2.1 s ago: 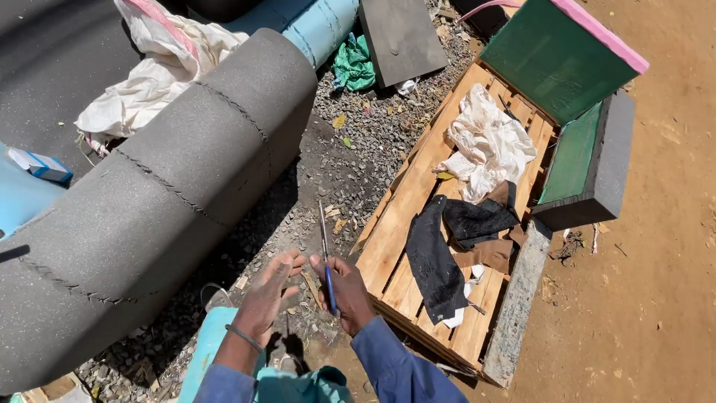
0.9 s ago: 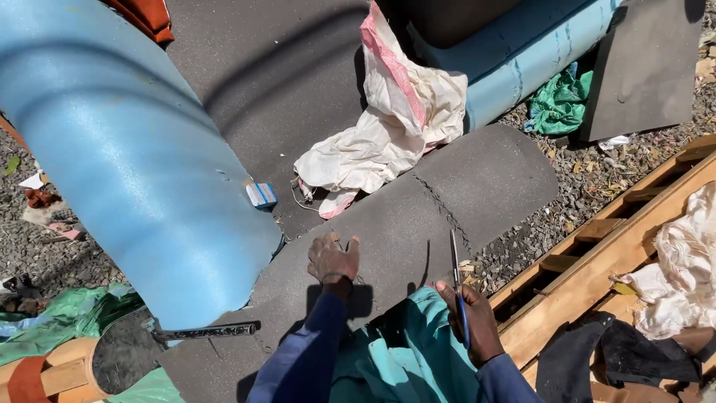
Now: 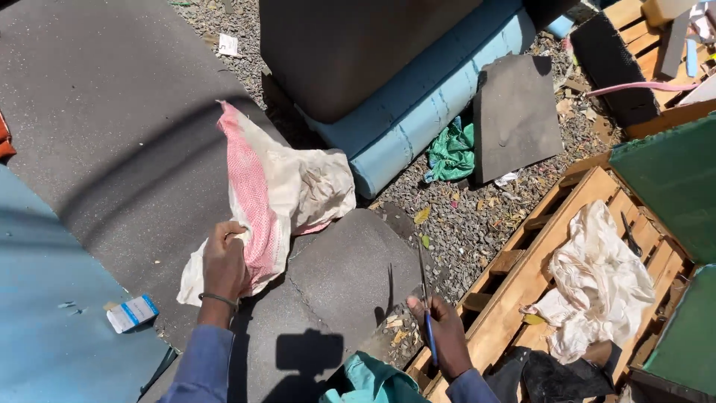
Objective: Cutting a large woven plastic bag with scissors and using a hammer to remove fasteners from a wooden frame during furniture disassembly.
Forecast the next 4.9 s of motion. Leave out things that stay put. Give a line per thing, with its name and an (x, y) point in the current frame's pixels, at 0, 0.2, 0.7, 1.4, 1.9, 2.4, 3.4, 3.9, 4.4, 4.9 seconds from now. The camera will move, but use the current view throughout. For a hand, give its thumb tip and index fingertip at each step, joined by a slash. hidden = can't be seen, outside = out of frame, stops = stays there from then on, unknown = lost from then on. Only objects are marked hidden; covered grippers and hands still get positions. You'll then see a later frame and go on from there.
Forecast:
blue-handled scissors: (426, 307) (351, 274) (316, 181) (387, 178) (398, 318) (390, 261) outside outside outside outside
white woven sack with red stripes: (274, 213) (271, 267) (236, 248) (132, 228) (269, 336) (252, 349) (224, 284) (259, 281) (251, 280) (259, 293)
left hand: (236, 245)/(244, 233) (343, 342)/(331, 323) (196, 337)/(173, 318) outside outside outside outside outside/(261, 400) outside outside
right hand: (410, 299)/(430, 322) (331, 270)/(353, 283) (287, 204)/(308, 207) (361, 191)/(383, 200) (389, 308)/(404, 321) (384, 283)/(394, 269) outside outside outside outside

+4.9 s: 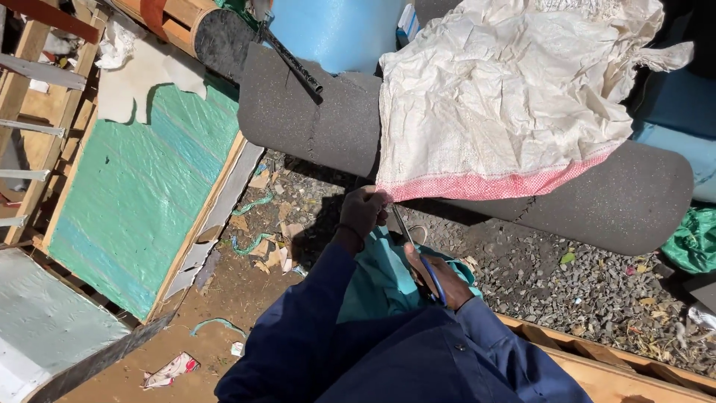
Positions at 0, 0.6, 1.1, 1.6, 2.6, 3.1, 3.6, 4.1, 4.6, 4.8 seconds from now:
blue-handled scissors: (415, 249) (405, 233) (398, 226) (399, 223) hidden hidden (396, 211) (381, 217) (378, 203) (375, 203)
white woven sack with red stripes: (515, 101) (509, 103) (488, 109) (495, 113) (495, 114) (496, 108) (486, 113) (468, 91) (475, 90) (472, 84)
left hand: (385, 193)/(386, 196) (399, 202)/(395, 203) (379, 210)/(376, 205) (373, 219)/(374, 215) (386, 184)/(387, 197) (393, 155)/(380, 160) (371, 147)/(368, 153) (351, 151)/(350, 166) (362, 163)/(357, 174) (365, 170)/(362, 172)
right hand: (406, 273)/(405, 277) (401, 227)/(406, 266) (384, 216)/(387, 251) (391, 214)/(396, 251) unknown

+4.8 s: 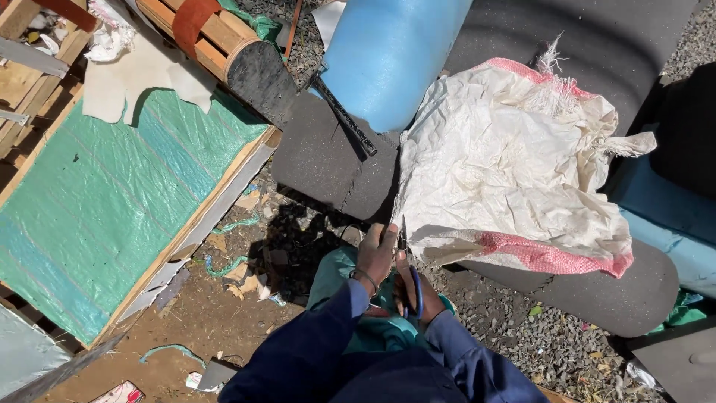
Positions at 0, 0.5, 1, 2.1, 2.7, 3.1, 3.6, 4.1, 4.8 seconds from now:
blue-handled scissors: (411, 266) (409, 279) (417, 270) (420, 263) (413, 249) (409, 262) (412, 264) (410, 299) (408, 301)
white woven sack with red stripes: (509, 166) (507, 177) (516, 174) (512, 203) (511, 204) (518, 211) (508, 176) (483, 184) (483, 204)
left hand: (395, 227)/(385, 224) (392, 240)/(381, 245) (409, 216)/(402, 223) (401, 196)/(387, 199) (399, 211)/(391, 210) (391, 218)/(386, 221) (385, 196)/(372, 201) (354, 193)/(354, 225) (352, 226)/(338, 224)
right hand: (396, 254)/(403, 292) (396, 270)/(399, 310) (402, 264)/(407, 299) (409, 253)/(410, 287) (402, 244)/(399, 266) (397, 253)/(399, 287) (396, 255)/(411, 287) (394, 298)/(427, 314) (393, 299)/(408, 324)

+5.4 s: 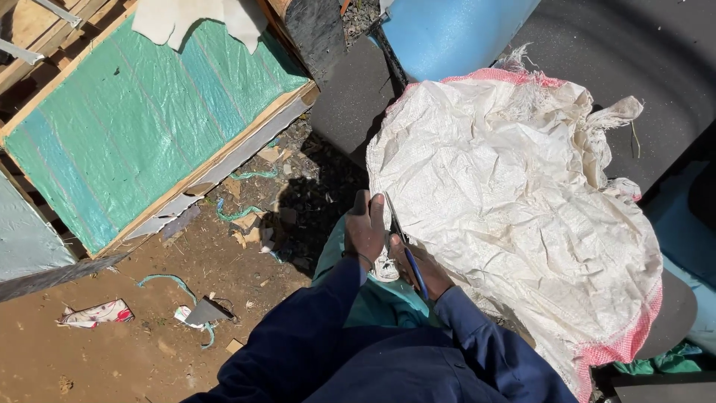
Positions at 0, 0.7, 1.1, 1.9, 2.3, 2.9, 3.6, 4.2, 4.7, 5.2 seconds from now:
blue-handled scissors: (404, 244) (401, 222) (409, 234) (393, 227) (384, 211) (378, 224) (344, 233) (339, 251) (357, 329) (675, 105)
white woven sack with red stripes: (515, 207) (520, 213) (520, 202) (503, 204) (501, 202) (437, 175) (444, 171) (408, 184) (596, 114) (596, 114)
narrow strip of woven sack: hidden hidden hidden hidden hidden hidden hidden hidden (413, 263) (431, 274)
left hand: (380, 198)/(365, 191) (384, 217)/(378, 207) (351, 121)/(363, 129) (349, 146)/(348, 154) (343, 153)/(335, 158) (330, 174)/(340, 182) (293, 178)/(309, 191) (267, 254)/(284, 255) (313, 319)/(325, 319) (362, 302)/(358, 306)
right hand: (395, 241)/(390, 260) (387, 215)/(395, 251) (390, 226)/(413, 259) (378, 218)/(376, 254) (383, 208)/(377, 235) (365, 221)/(379, 261) (329, 233)/(359, 257) (345, 266)/(344, 267) (349, 341)/(378, 338) (642, 88)/(684, 91)

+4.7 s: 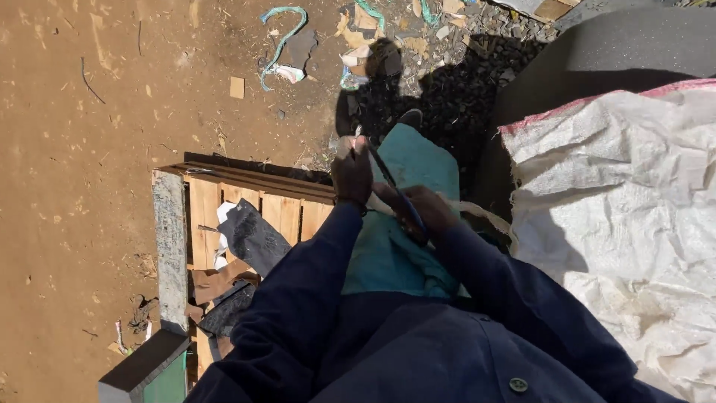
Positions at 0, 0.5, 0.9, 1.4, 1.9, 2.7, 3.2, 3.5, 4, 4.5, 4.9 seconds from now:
blue-handled scissors: (396, 190) outside (483, 371) (632, 353) (599, 302) (374, 239) (277, 25) outside outside outside outside
white woven sack with red stripes: (621, 218) (621, 218) (621, 218) (621, 218) outside (610, 252) (415, 72) outside outside outside outside
narrow strip of woven sack: (470, 210) (450, 232) (484, 228) (484, 228) (484, 228) hidden hidden hidden hidden hidden hidden
left hand: (360, 141)/(359, 153) (389, 180)/(378, 178) (421, 163)/(409, 160) (412, 231)/(402, 230) (410, 269)/(402, 267) (413, 211)/(405, 153) (266, 134)/(263, 122) (256, 37)/(260, 55) outside outside outside
right hand: (384, 189)/(396, 214) outside (467, 362)/(465, 379) (613, 355)/(615, 359) (584, 314)/(586, 314) (357, 263)/(378, 275) (260, 71)/(279, 56) outside outside outside outside

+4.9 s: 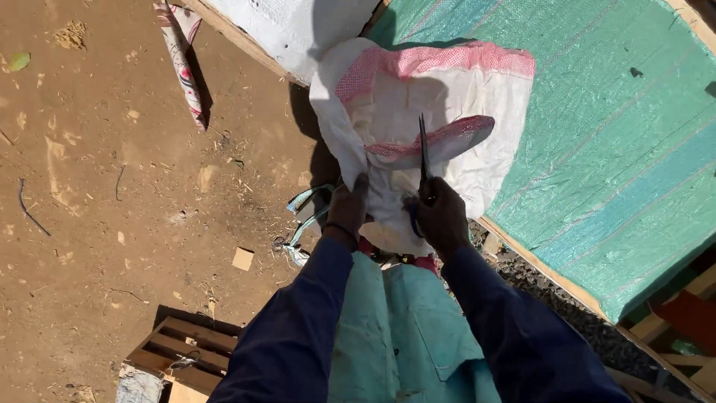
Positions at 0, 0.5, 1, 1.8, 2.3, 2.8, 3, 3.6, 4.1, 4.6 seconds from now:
blue-handled scissors: (424, 179) (449, 187) (416, 196) (441, 214) (403, 235) (434, 233) (432, 230) (436, 218) (478, 194) (420, 180)
white woven sack with red stripes: (420, 129) (454, 124) (455, 125) (437, 131) (450, 131) (452, 132) (457, 132) (465, 135) (478, 136) (488, 132)
left hand: (367, 169)/(362, 182) (382, 197)/(373, 219) (399, 179)/(380, 180) (379, 181)/(380, 172) (375, 171)/(383, 170) (395, 181)/(384, 160) (408, 170)/(405, 159) (417, 170)/(413, 160) (421, 177)/(416, 168) (399, 190)/(414, 195)
right hand: (409, 199)/(426, 202) (431, 194)/(443, 197) (408, 207)/(421, 209) (427, 214)/(426, 232) (390, 235)/(409, 263) (425, 235)/(401, 255) (423, 228)/(434, 261) (427, 213)/(432, 248) (465, 183)/(466, 220) (408, 200)/(423, 203)

